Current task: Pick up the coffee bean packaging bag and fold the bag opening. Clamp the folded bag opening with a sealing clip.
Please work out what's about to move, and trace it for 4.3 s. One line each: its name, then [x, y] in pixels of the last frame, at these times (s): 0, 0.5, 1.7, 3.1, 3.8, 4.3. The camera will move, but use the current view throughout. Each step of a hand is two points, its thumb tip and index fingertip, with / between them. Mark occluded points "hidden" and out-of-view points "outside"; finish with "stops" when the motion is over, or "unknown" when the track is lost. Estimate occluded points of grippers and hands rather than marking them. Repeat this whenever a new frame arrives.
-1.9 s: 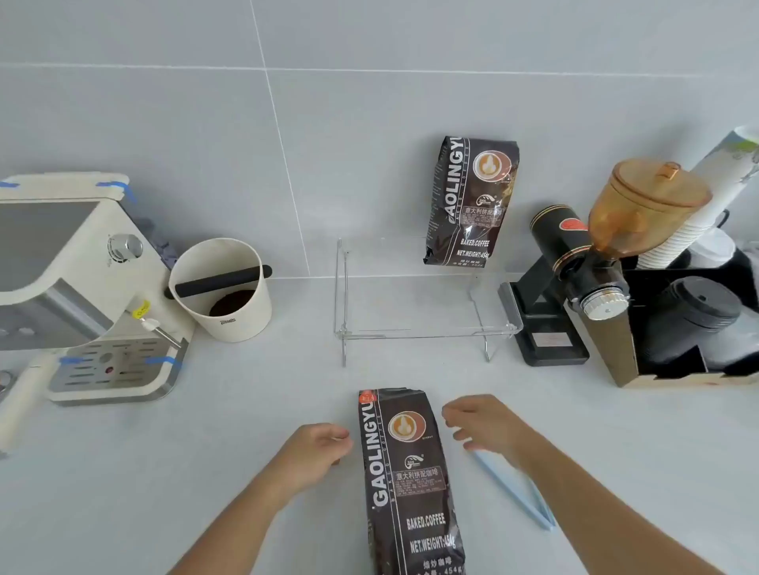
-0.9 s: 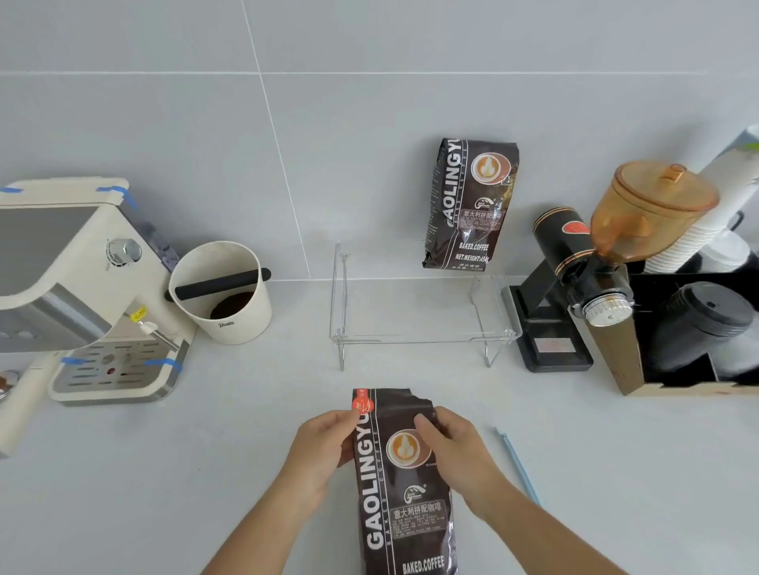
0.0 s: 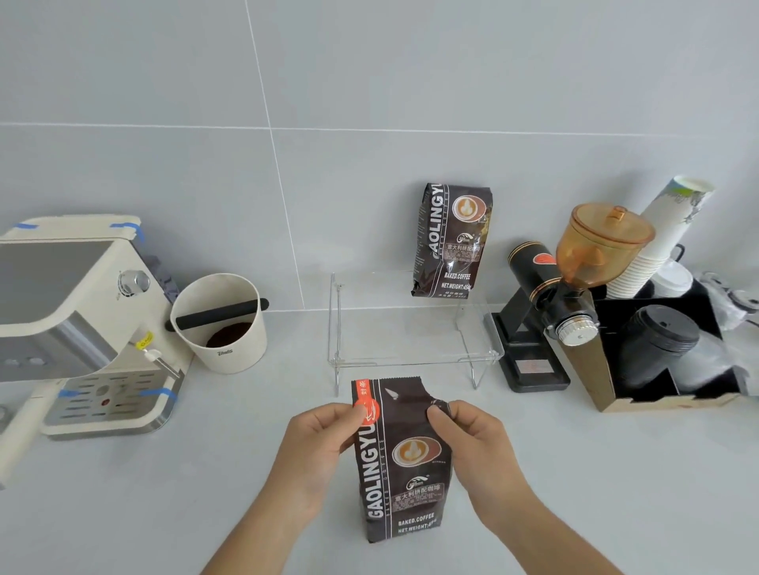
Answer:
left hand: [367, 409]/[378, 423] [359, 401]/[373, 411] [365, 414]/[370, 402] [364, 430]/[377, 425] [360, 432]/[373, 427] [359, 429]/[369, 425]
right hand: [428, 412]/[427, 430] [423, 405]/[419, 423] [413, 409]/[404, 415] [436, 425]/[421, 419] [536, 524]/[531, 522] [535, 506]/[536, 518]

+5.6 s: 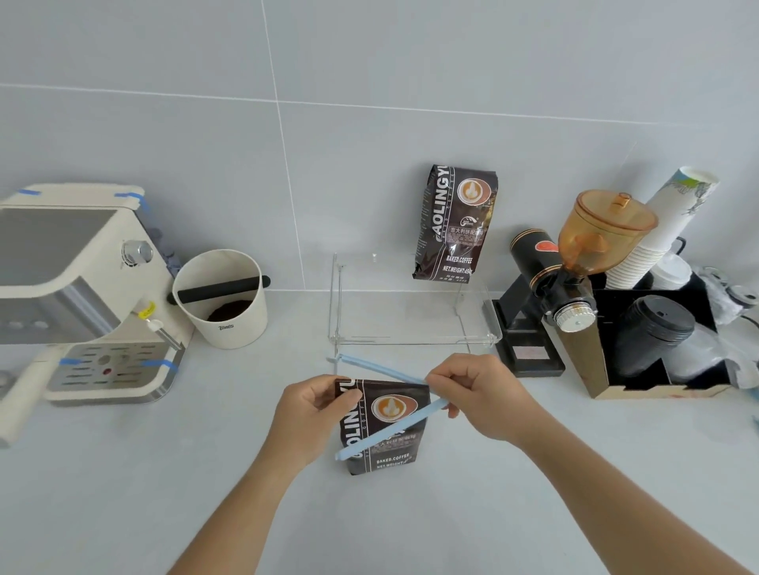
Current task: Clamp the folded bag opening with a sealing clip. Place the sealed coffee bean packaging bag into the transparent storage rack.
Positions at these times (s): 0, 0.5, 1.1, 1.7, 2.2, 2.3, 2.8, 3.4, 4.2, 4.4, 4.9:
dark brown coffee bean bag: [383, 427] [384, 425] [381, 431] [380, 431] [380, 432] [381, 432] [379, 431] [382, 421] [386, 397] [390, 371] [390, 264]
light blue sealing clip: [389, 402] [385, 400] [374, 394] [375, 394] [372, 396] [373, 396] [374, 396] [377, 383] [379, 350] [382, 315] [381, 188]
left hand: [354, 395]/[363, 391] [356, 390]/[360, 391] [344, 406]/[358, 395] [334, 414]/[320, 357] [334, 402]/[318, 392] [335, 400]/[316, 395] [335, 395]/[313, 401] [344, 423]/[348, 393] [355, 417]/[359, 394] [355, 391]/[358, 368] [353, 287]/[358, 262]
right hand: [431, 381]/[429, 394] [432, 423]/[422, 398] [415, 414]/[409, 401] [419, 409]/[411, 401] [422, 411]/[416, 403] [423, 410]/[416, 403] [420, 409]/[415, 403] [421, 422]/[408, 405] [423, 408]/[405, 391] [430, 380]/[411, 362] [434, 275]/[416, 256]

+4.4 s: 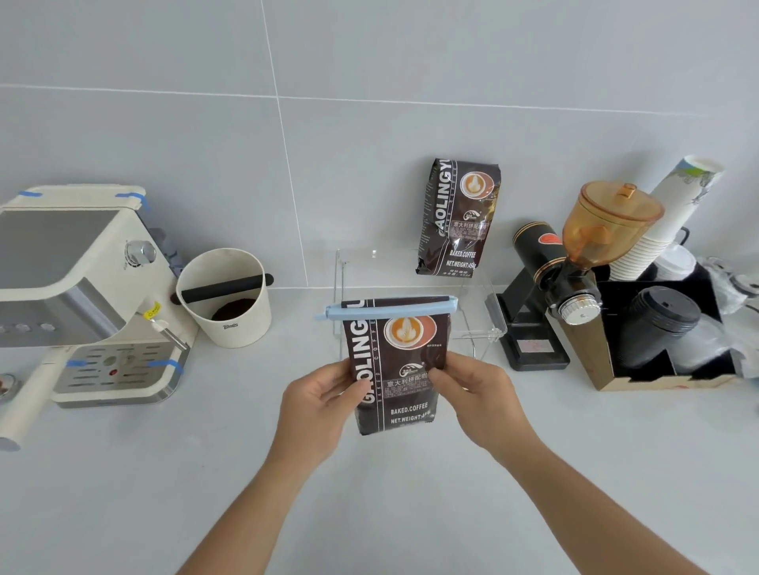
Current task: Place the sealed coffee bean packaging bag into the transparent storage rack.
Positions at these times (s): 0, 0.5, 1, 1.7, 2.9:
dark brown coffee bean bag: [397, 365] [396, 259] [392, 211] [379, 223] [380, 211]
light blue sealing clip: [389, 309] [388, 189] [389, 149] [373, 176] [374, 157]
left hand: [363, 386]/[365, 363] [359, 282]/[364, 257] [360, 232]/[369, 202] [352, 239]/[359, 219] [355, 216]/[365, 202]
right hand: [437, 374]/[417, 356] [440, 269]/[422, 250] [428, 221]/[410, 209] [403, 229]/[391, 215] [413, 214]/[395, 201]

